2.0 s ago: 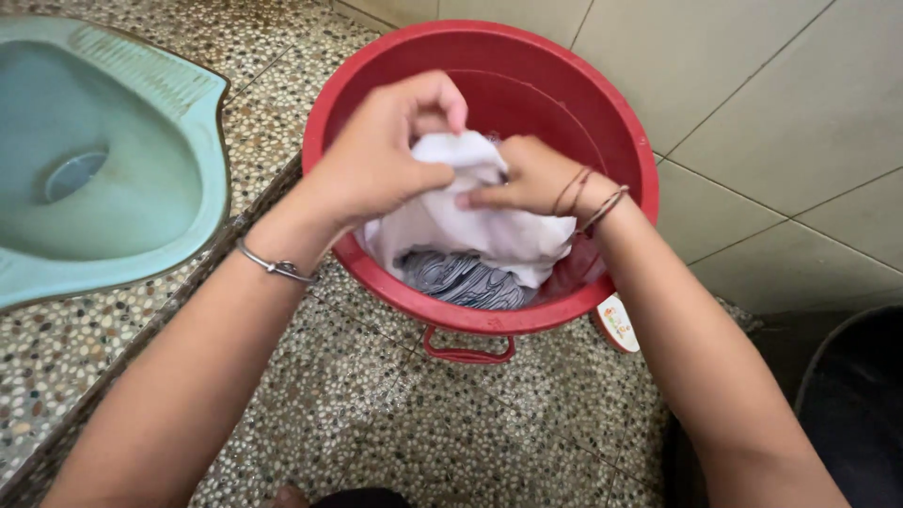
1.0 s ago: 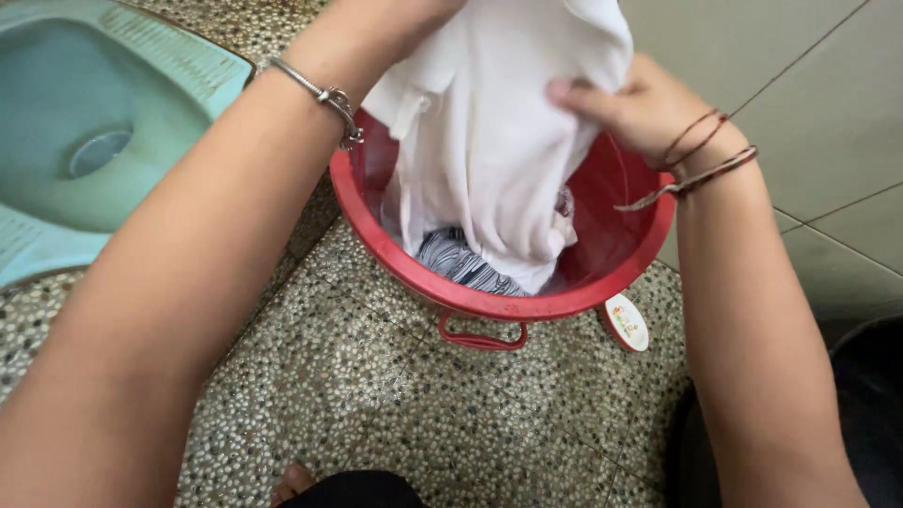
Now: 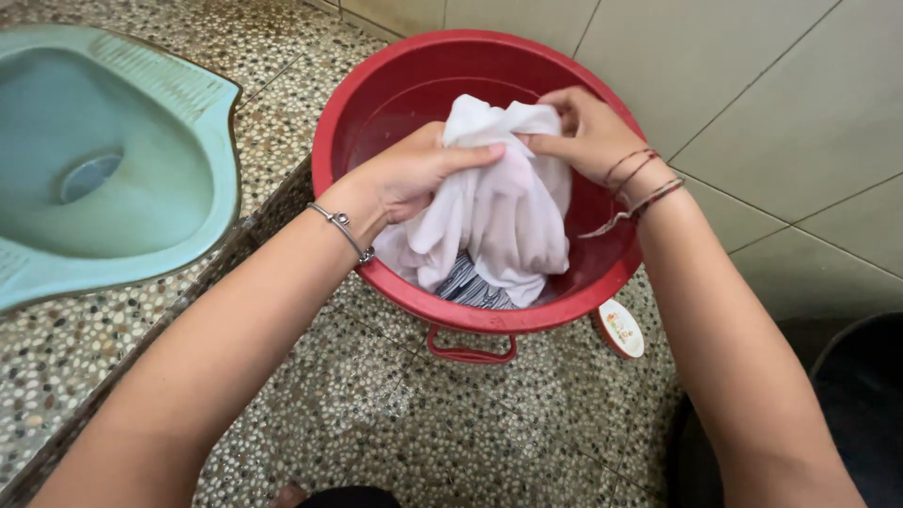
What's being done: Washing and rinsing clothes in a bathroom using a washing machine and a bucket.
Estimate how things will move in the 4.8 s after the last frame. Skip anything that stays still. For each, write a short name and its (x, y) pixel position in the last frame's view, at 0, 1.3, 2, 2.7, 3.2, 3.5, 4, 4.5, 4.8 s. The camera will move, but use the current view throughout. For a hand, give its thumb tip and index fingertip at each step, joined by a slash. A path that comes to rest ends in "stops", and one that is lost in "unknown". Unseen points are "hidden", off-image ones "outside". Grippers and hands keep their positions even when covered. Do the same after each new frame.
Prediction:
white garment: (497, 200) (478, 203) (492, 114) (491, 186) (495, 210) (495, 212) (475, 202) (496, 171) (501, 164)
left hand: (500, 151)/(515, 148) (478, 125)/(496, 130) outside (490, 127)/(501, 124) (493, 90)/(499, 109) (477, 112)/(487, 121) (476, 114)/(489, 123) (460, 95)/(485, 104) (471, 102)/(499, 93)
right hand: (533, 135)/(542, 110) (546, 133)/(537, 73) (610, 56)/(588, 45) (538, 173)/(530, 159) (492, 76)/(497, 109) (480, 66)/(491, 103) (473, 84)/(486, 113) (555, 81)/(531, 107) (564, 82)/(537, 87)

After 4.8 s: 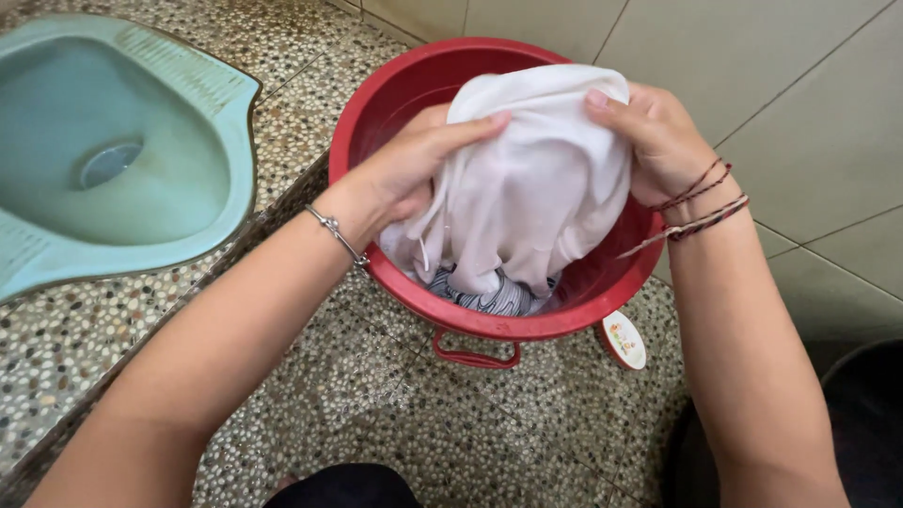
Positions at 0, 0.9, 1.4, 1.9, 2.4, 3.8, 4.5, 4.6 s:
white garment: (525, 176) (540, 166) (520, 170) (513, 197) (507, 203) (542, 157) (517, 160) (523, 175)
left hand: (501, 115)/(528, 106) (534, 92)/(536, 91) (526, 61)/(522, 68) (551, 138)/(560, 136) (547, 143)/(551, 136) (500, 56)/(465, 61) (462, 51)/(444, 54) (473, 104)/(460, 103)
right hand: (593, 100)/(565, 102) (658, 48)/(652, 71) (634, 89)/(629, 94) (603, 103)/(607, 85) (620, 88)/(610, 90) (729, 51)/(719, 77) (676, 87)/(643, 94) (673, 78)/(638, 87)

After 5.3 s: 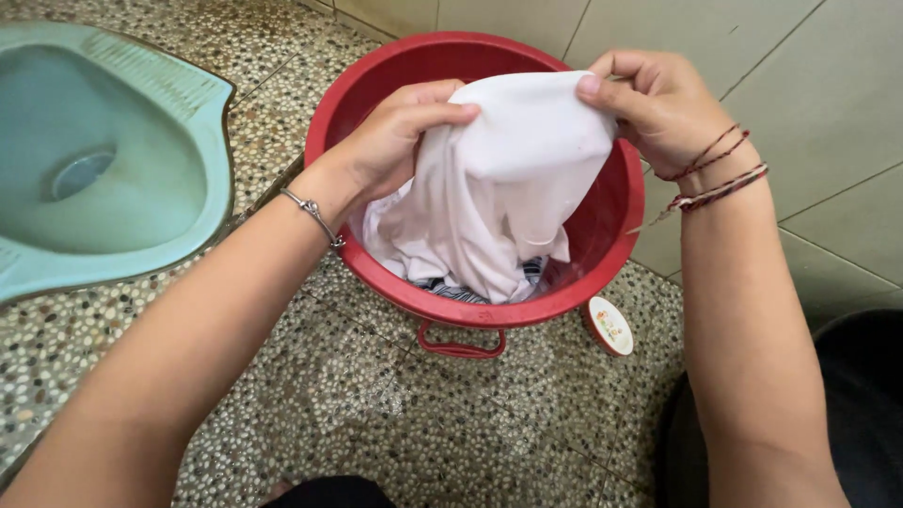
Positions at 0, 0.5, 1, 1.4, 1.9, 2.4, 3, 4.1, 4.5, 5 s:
white garment: (501, 183) (499, 192) (477, 239) (461, 240) (498, 224) (497, 193) (478, 273) (481, 177) (491, 185) (488, 225)
left hand: (472, 110)/(497, 106) (499, 112)/(516, 125) (466, 93)/(489, 118) (445, 98)/(461, 113) (498, 121)/(512, 142) (489, 106)/(474, 102) (468, 237)/(460, 236) (472, 77)/(472, 107) (486, 85)/(508, 105) (477, 96)/(490, 105)
right hand: (584, 87)/(580, 98) (564, 66)/(556, 78) (473, 86)/(484, 113) (454, 114)/(463, 133) (505, 60)/(512, 84) (493, 110)/(514, 121) (471, 163)/(490, 171) (551, 107)/(546, 112) (547, 108)/(531, 112) (484, 100)/(494, 120)

